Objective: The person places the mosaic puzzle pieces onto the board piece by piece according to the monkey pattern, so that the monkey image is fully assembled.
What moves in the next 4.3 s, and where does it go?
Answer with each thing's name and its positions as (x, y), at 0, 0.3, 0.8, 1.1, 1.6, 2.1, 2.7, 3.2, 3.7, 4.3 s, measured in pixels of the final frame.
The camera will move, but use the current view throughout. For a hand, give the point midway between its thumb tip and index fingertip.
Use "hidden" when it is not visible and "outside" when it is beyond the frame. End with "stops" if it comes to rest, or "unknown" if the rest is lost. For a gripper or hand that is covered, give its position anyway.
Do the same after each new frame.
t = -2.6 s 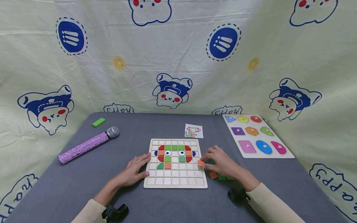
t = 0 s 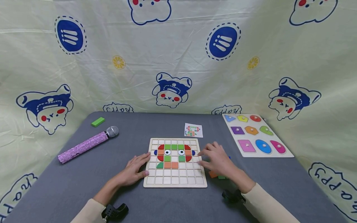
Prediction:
light green square tile: (229, 176) (229, 176) (229, 176) (228, 175) (228, 175) (222, 174) (191, 171) (169, 172) (160, 172) (159, 171)
right hand: (204, 159) (218, 159) (232, 171) (234, 175) (234, 175) (227, 174) (197, 171) (176, 171) (168, 171) (166, 171)

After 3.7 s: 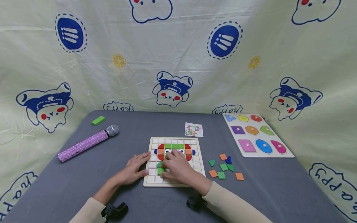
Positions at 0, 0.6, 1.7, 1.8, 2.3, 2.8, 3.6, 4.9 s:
green square tile: (224, 167) (224, 167) (224, 167) (224, 167) (224, 167) (224, 167) (222, 167) (175, 172)
right hand: (168, 170) (166, 170) (184, 166) (190, 165) (214, 162) (229, 164) (228, 166) (182, 171)

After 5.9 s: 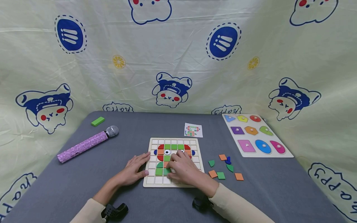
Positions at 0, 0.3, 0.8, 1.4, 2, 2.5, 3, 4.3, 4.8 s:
orange square tile: (223, 157) (223, 157) (223, 157) (223, 157) (222, 157) (223, 157) (216, 158) (177, 171) (174, 172)
right hand: (174, 170) (178, 170) (201, 162) (221, 158) (226, 157) (228, 157) (222, 158) (184, 170) (182, 171)

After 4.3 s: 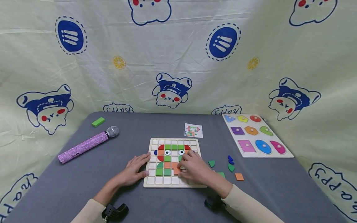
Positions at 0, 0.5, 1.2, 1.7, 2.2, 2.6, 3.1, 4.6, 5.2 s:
green quarter-circle tile: (231, 168) (231, 168) (231, 168) (231, 168) (231, 168) (231, 168) (227, 168) (188, 173) (182, 172)
right hand: (184, 170) (183, 171) (187, 170) (208, 166) (231, 162) (237, 162) (232, 165) (194, 171) (188, 171)

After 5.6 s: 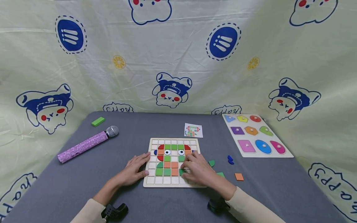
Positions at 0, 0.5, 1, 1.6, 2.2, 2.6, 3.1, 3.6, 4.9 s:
orange square tile: (212, 175) (212, 175) (212, 175) (212, 174) (213, 175) (208, 175) (187, 176) (168, 178) (158, 179)
right hand: (188, 170) (205, 165) (220, 169) (219, 173) (219, 174) (214, 174) (195, 175) (176, 176) (169, 177)

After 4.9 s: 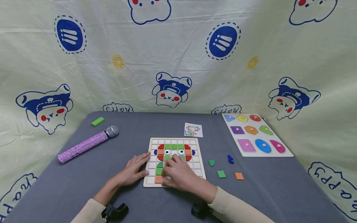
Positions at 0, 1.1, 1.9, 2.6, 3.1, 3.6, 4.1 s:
green square tile: (221, 174) (221, 174) (221, 175) (205, 174) (183, 178) (170, 180) (167, 180)
right hand: (169, 177) (221, 173) (227, 174) (211, 173) (189, 178) (178, 179) (174, 178)

